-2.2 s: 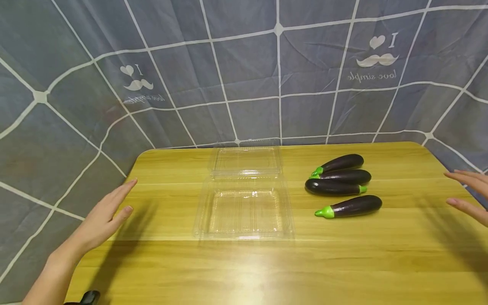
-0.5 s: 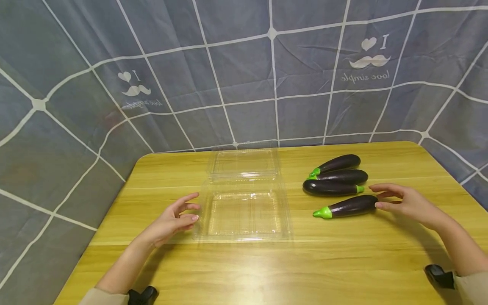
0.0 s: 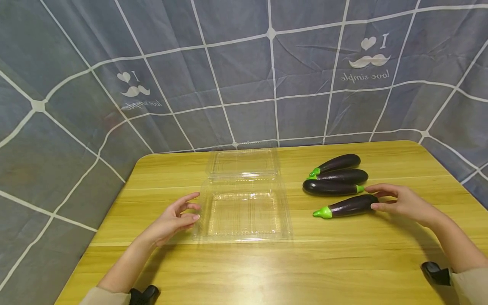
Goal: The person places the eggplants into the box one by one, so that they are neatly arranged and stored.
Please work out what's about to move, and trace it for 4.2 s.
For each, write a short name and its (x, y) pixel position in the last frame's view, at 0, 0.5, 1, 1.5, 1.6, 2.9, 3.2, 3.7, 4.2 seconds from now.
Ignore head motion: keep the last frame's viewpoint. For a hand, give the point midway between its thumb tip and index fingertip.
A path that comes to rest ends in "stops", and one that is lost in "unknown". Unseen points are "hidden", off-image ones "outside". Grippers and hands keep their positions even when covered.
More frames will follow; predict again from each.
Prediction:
dark purple eggplant with green stem: (348, 207) (346, 206) (343, 204) (341, 202) (341, 199) (320, 183) (308, 181) (285, 182) (266, 181)
right hand: (367, 199) (363, 202) (362, 203) (361, 201) (361, 199) (341, 182) (327, 180) (304, 180) (283, 179)

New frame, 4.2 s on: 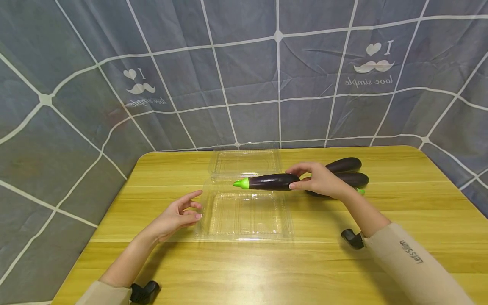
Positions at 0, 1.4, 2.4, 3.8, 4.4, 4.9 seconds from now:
dark purple eggplant with green stem: (268, 182) (245, 192) (244, 196) stops
right hand: (285, 180) (255, 190) (256, 197) (273, 182) (307, 181) (327, 186)

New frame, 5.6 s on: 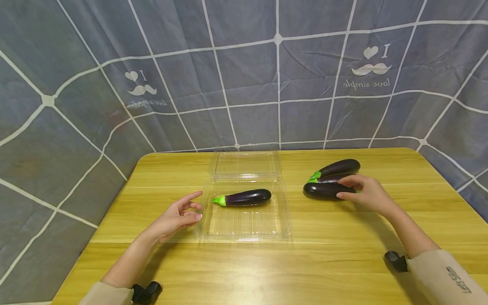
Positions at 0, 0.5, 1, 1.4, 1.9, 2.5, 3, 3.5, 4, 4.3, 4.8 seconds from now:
dark purple eggplant with green stem: (330, 191) (331, 190) (330, 190) (331, 191) (328, 192) (329, 192) (325, 189) (318, 181) (309, 180) (301, 180) (287, 182)
right hand: (336, 189) (335, 191) (335, 194) (335, 196) (332, 197) (332, 197) (328, 194) (320, 191) (311, 188) (303, 188) (291, 188)

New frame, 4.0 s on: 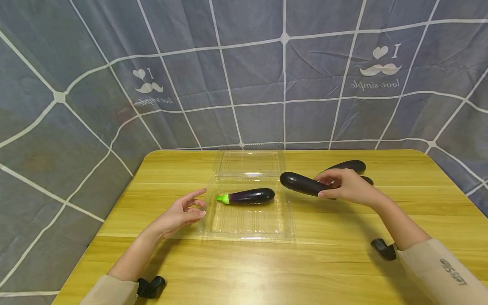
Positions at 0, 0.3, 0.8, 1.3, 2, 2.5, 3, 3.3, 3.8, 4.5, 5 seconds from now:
dark purple eggplant with green stem: (309, 186) (301, 186) (289, 186) (277, 188) (260, 191) (249, 195) (245, 202) (245, 204) (245, 206) (245, 210) (245, 212)
right hand: (315, 189) (307, 189) (294, 188) (282, 189) (264, 192) (252, 197) (246, 204) (246, 206) (245, 208) (245, 212) (245, 213)

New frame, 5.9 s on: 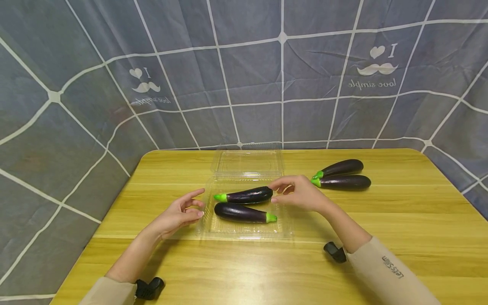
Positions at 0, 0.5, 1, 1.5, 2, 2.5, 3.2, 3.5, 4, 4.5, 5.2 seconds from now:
right hand: (268, 195) (290, 195) (305, 195) (316, 196) (328, 193) (337, 190) (348, 184) (353, 180) (352, 177) (351, 177) (350, 180)

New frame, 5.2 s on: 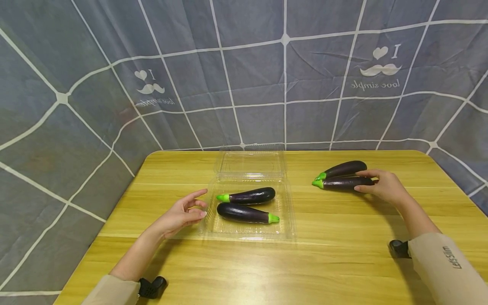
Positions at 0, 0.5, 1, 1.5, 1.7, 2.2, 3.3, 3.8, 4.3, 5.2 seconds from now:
dark purple eggplant with green stem: (345, 184) (343, 185) (341, 188) (339, 189) (339, 190) (334, 189) (313, 193) (300, 198) (284, 203) (254, 215)
right hand: (353, 181) (352, 184) (349, 186) (347, 189) (347, 188) (344, 188) (324, 192) (309, 198) (295, 203) (262, 214)

